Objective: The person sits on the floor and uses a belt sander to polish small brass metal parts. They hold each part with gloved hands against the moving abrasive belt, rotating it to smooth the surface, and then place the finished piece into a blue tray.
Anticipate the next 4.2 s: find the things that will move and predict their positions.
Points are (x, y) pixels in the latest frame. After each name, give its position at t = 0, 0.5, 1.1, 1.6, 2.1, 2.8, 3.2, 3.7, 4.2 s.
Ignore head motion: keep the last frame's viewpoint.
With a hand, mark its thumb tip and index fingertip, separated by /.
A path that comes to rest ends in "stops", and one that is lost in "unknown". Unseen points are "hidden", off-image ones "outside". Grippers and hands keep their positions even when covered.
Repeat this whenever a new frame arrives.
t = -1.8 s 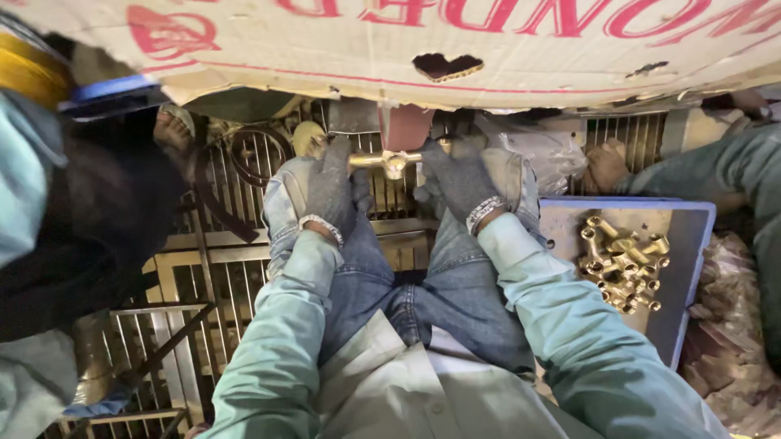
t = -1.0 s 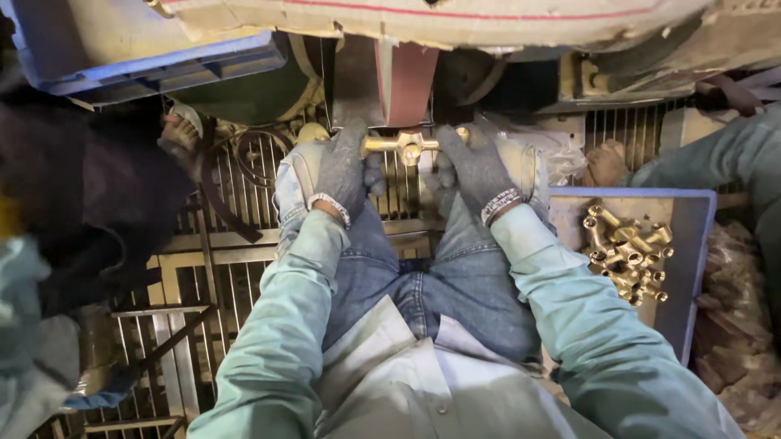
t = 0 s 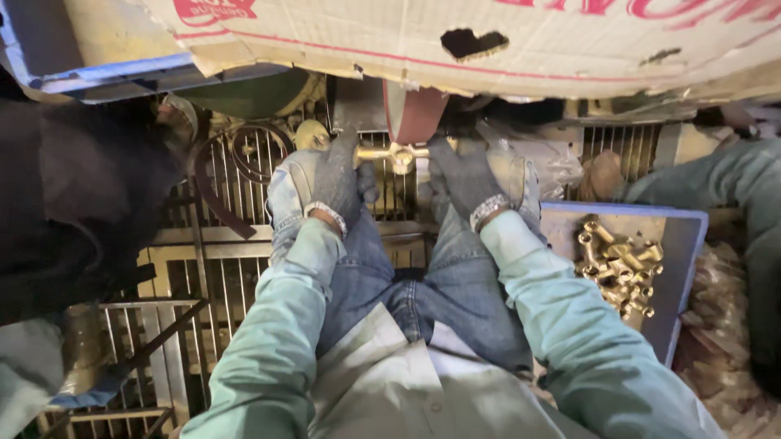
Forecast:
brass cross-shaped tap body: (402, 156) (396, 176) hidden hidden hidden hidden hidden hidden hidden
brass cross-shaped tap body: hidden hidden hidden hidden (642, 282) (561, 247) (452, 216) (437, 156) (432, 158)
left hand: (350, 129)/(357, 152) (351, 172)/(357, 169) (292, 151)/(294, 146) (387, 179)/(397, 188) (386, 179)/(397, 186) (467, 218)/(470, 257) (390, 221)/(393, 225) (381, 136)/(395, 158) (374, 139)/(394, 157)
right hand: (432, 160)/(427, 154) (442, 188)/(440, 172) (639, 290)/(638, 285) (610, 294)/(646, 300) (594, 287)/(612, 279) (594, 278)/(613, 252) (521, 217)/(492, 190) (491, 152)/(479, 150) (484, 155)/(474, 155)

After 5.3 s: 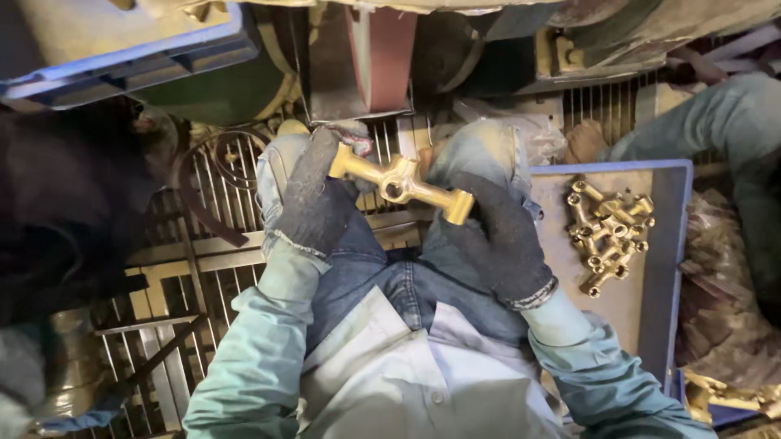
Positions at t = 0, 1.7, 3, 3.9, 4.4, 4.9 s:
brass cross-shaped tap body: (398, 183) (366, 151) (395, 122) (378, 117) (426, 131) (375, 137)
left hand: (361, 170)/(347, 135) (327, 148)/(324, 143) (341, 108)/(357, 116) (357, 138)/(352, 110) (368, 152)/(351, 117) (327, 141)/(329, 136)
right hand: (450, 224)/(464, 182) (412, 133)/(395, 142) (439, 104)/(435, 119) (446, 97)/(439, 106) (487, 113)/(463, 100) (428, 101)/(408, 118)

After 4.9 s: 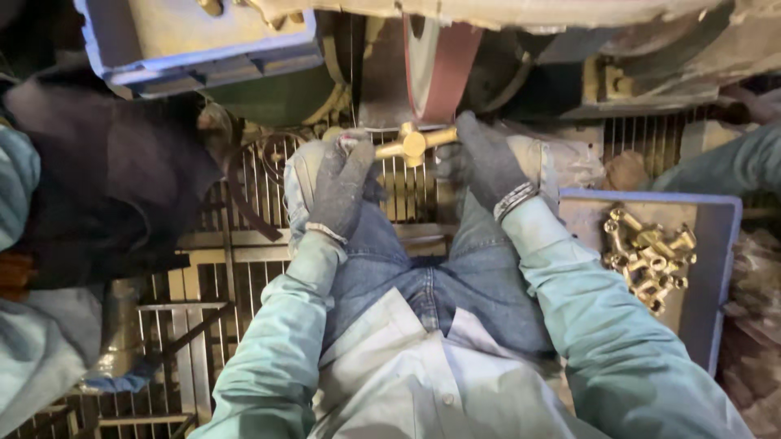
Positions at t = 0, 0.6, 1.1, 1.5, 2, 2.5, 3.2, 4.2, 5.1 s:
brass cross-shaped tap body: (412, 145) (409, 129) (409, 128) (402, 128) (409, 130) (466, 214) (435, 142) (442, 134) (448, 129)
left hand: (368, 145)/(369, 141) (371, 119)/(370, 124) (367, 110)/(368, 122) (362, 105)/(373, 126) (357, 111)/(365, 115) (387, 183)/(399, 177) (379, 119)/(394, 139) (392, 113)/(407, 117) (396, 112)/(406, 116)
right hand: (467, 115)/(444, 131) (430, 152)/(430, 132) (447, 145)/(438, 138) (438, 143)/(430, 139) (456, 126)/(449, 127) (451, 249)/(454, 250) (487, 130)/(473, 125) (489, 119)/(486, 125) (483, 146)/(482, 117)

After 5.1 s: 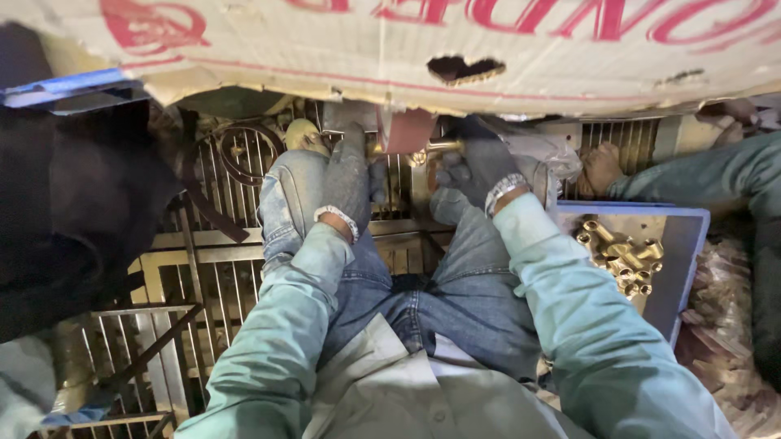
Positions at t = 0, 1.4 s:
brass cross-shaped tap body: (417, 151) (377, 152)
left hand: (359, 140)/(370, 140) (341, 159)/(334, 150)
right hand: (455, 165)/(454, 133) (392, 172)/(405, 166)

